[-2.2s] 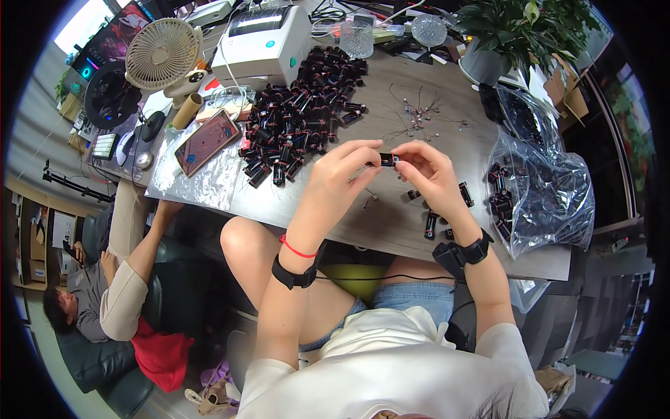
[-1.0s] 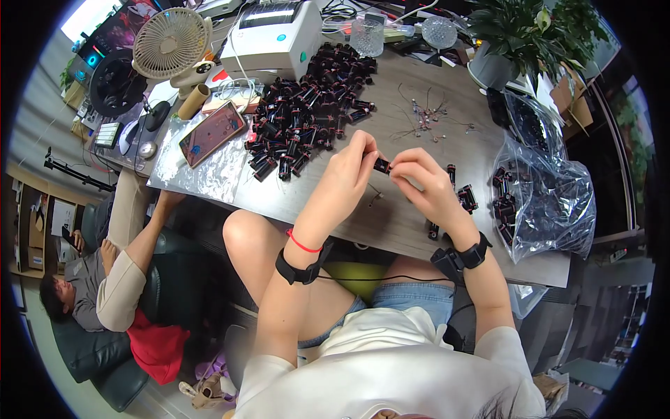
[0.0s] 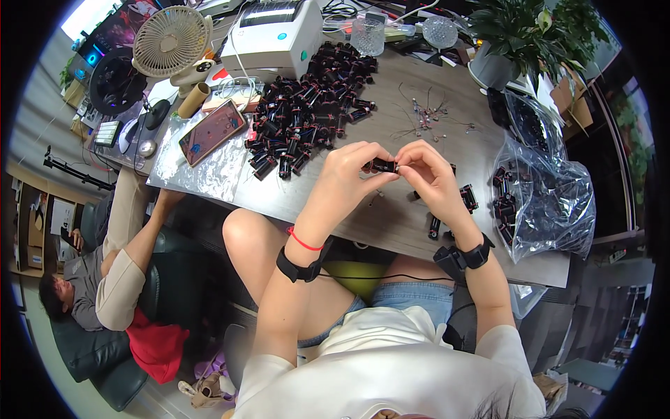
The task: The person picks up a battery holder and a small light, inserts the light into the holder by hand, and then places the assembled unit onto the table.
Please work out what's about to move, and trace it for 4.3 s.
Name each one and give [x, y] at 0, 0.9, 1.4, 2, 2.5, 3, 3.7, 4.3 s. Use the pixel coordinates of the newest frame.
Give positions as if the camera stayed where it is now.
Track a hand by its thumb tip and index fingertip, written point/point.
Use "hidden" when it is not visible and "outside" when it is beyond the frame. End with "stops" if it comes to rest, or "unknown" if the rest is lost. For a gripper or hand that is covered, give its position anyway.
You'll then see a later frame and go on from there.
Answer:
black battery holder with light fitted: [383, 166] [382, 166] [388, 170] [390, 175] [391, 174] [397, 175] [399, 165] [409, 159]
left hand: [390, 174]/[386, 160] [394, 174]/[387, 161] [399, 173]/[393, 160] [395, 171]/[395, 162] [397, 173]/[396, 167] [402, 177]/[402, 169] [400, 169]/[400, 148] [407, 170]/[404, 151]
right hand: [403, 170]/[401, 166] [408, 168]/[409, 164] [409, 166]/[409, 162] [407, 166]/[396, 155] [407, 168]/[402, 158] [410, 170]/[408, 161] [411, 159]/[403, 148] [416, 156]/[411, 150]

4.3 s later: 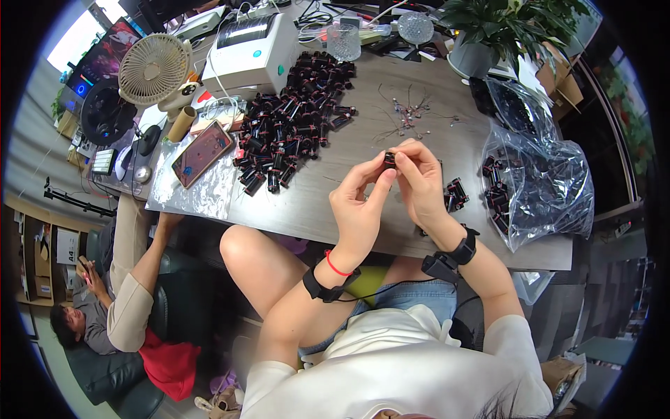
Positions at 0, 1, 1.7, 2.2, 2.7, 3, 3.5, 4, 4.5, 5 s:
black battery holder: [409, 192] [409, 192] [380, 156] [382, 158] [396, 158] [393, 162] [367, 141] [370, 151] [382, 156] [384, 156]
small light with thin wire leads: hidden [366, 197] [385, 145] [382, 140] [403, 131] [410, 124] [408, 138] [390, 147] [391, 151] [394, 153]
left hand: [389, 172]/[384, 154] [363, 204]/[371, 192] [373, 149]/[371, 136] [378, 148]/[378, 135] [401, 167]/[397, 145] [395, 165]/[394, 154] [367, 143]/[373, 125] [379, 149]/[379, 136] [392, 161]/[391, 147] [389, 166]/[386, 143]
right hand: [396, 157]/[390, 152] [424, 171]/[423, 161] [386, 151]/[378, 135] [392, 143]/[389, 137] [402, 137]/[404, 129] [411, 132]/[411, 125] [415, 141]/[415, 135] [397, 151]/[396, 146] [400, 152]/[400, 148] [398, 156]/[399, 152]

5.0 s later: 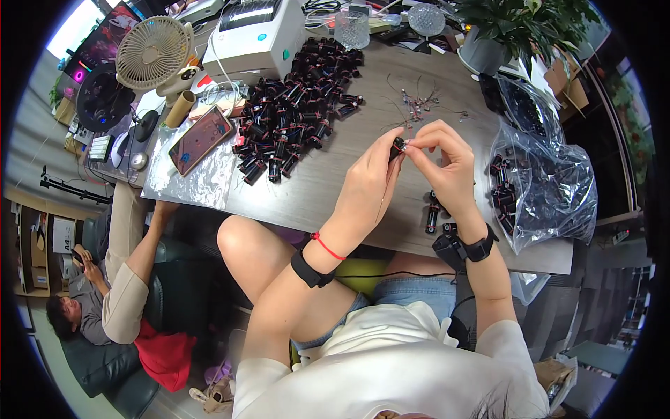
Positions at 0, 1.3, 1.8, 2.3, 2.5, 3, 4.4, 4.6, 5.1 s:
left hand: [399, 160]/[397, 135] [403, 159]/[393, 154] [401, 164]/[391, 161] [403, 166]/[395, 157] [397, 166]/[391, 157] [388, 140]/[394, 139] [396, 151]/[393, 139] stops

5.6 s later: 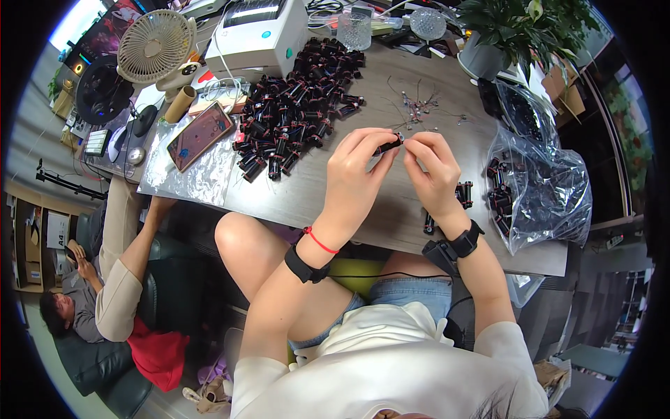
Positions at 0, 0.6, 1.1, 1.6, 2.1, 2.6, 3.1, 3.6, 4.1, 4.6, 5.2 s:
black battery holder: [386, 146] [384, 143] [384, 138] [387, 141] [386, 136] [382, 136] [376, 134] [380, 139] [394, 143] [389, 141] [382, 139]
left hand: [391, 149]/[392, 137] [385, 148]/[388, 136] [375, 147]/[375, 142] [384, 148]/[386, 133] [386, 145]/[386, 139] [380, 150]/[383, 139] [365, 149]/[373, 139] [374, 152]/[381, 142] [382, 155]/[387, 143] [387, 151]/[386, 143] [377, 141]/[375, 138]
right hand: [408, 152]/[408, 141] [402, 150]/[401, 136] [397, 151]/[398, 135] [404, 145]/[404, 131] [424, 145]/[418, 134] [424, 133]/[420, 124] [419, 140]/[414, 134] [416, 141]/[411, 134] [408, 152]/[400, 132] [400, 156]/[397, 137] [399, 152]/[398, 146]

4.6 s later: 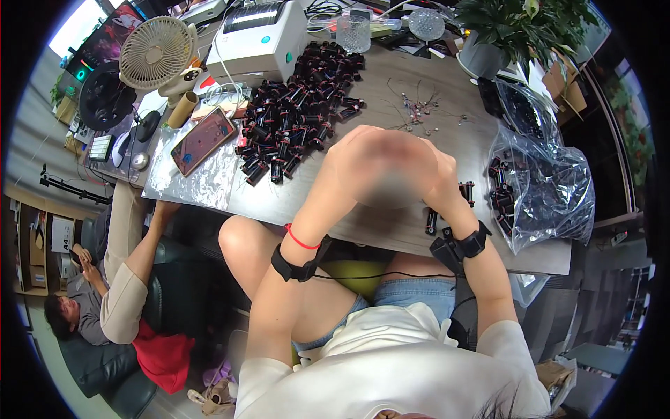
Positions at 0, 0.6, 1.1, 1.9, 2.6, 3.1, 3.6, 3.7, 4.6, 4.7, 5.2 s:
black battery holder: [389, 143] [382, 141] [395, 146] [387, 146] [381, 146] [383, 149] [384, 149] [383, 150] [379, 144] [372, 147] [375, 154]
small light with thin wire leads: [401, 143] [395, 140] [410, 143] [400, 140] [394, 139] [395, 141] [396, 141] [395, 142] [392, 144] [387, 147] [390, 156]
left hand: [387, 153]/[386, 145] [377, 143]/[375, 140] [362, 131]/[362, 128] [386, 161]/[393, 134] [384, 156]/[382, 144] [383, 159]/[382, 148] [384, 159]/[383, 148] [384, 158]/[384, 147] [381, 147]/[377, 143] [373, 141]/[366, 140] [376, 144]/[370, 141]
right hand: [401, 157]/[397, 139] [400, 154]/[398, 148] [401, 149]/[403, 138] [403, 147]/[401, 135] [416, 149]/[413, 139] [416, 149]/[414, 138] [413, 152]/[408, 141] [408, 153]/[404, 142] [403, 158]/[400, 145] [398, 165]/[394, 157] [397, 165]/[395, 159]

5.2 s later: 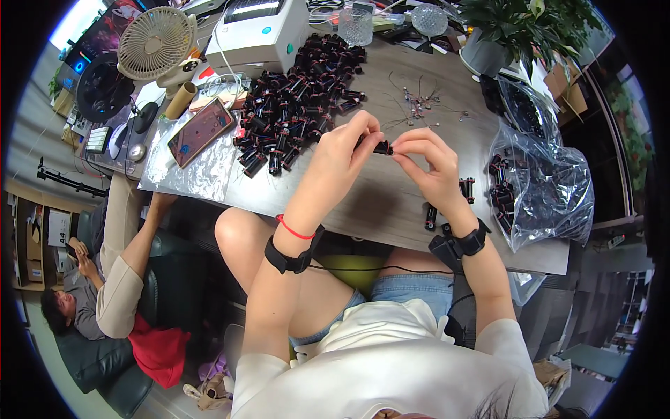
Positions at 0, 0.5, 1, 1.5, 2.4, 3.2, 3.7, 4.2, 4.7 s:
black battery holder: [376, 147] [379, 148] [377, 156] [379, 157] [385, 167] [389, 160] [400, 150] [396, 147] [407, 149]
small light with thin wire leads: [390, 149] [395, 150] [394, 161] [396, 161] [400, 152] [404, 147] [405, 141] [406, 135] [412, 140]
left hand: [377, 136]/[371, 133] [390, 154]/[380, 138] [388, 171]/[383, 151] [390, 171]/[384, 153] [398, 166]/[392, 153] [394, 157]/[391, 152] [394, 157]/[405, 142] [395, 155]/[399, 130] [402, 161]/[403, 133]
right hand: [397, 159]/[395, 152] [402, 149]/[402, 142] [403, 160]/[403, 157] [403, 161]/[404, 157] [407, 156]/[402, 149] [406, 154]/[405, 144] [407, 149]/[407, 139] [408, 146]/[406, 134] [418, 142]/[417, 143]

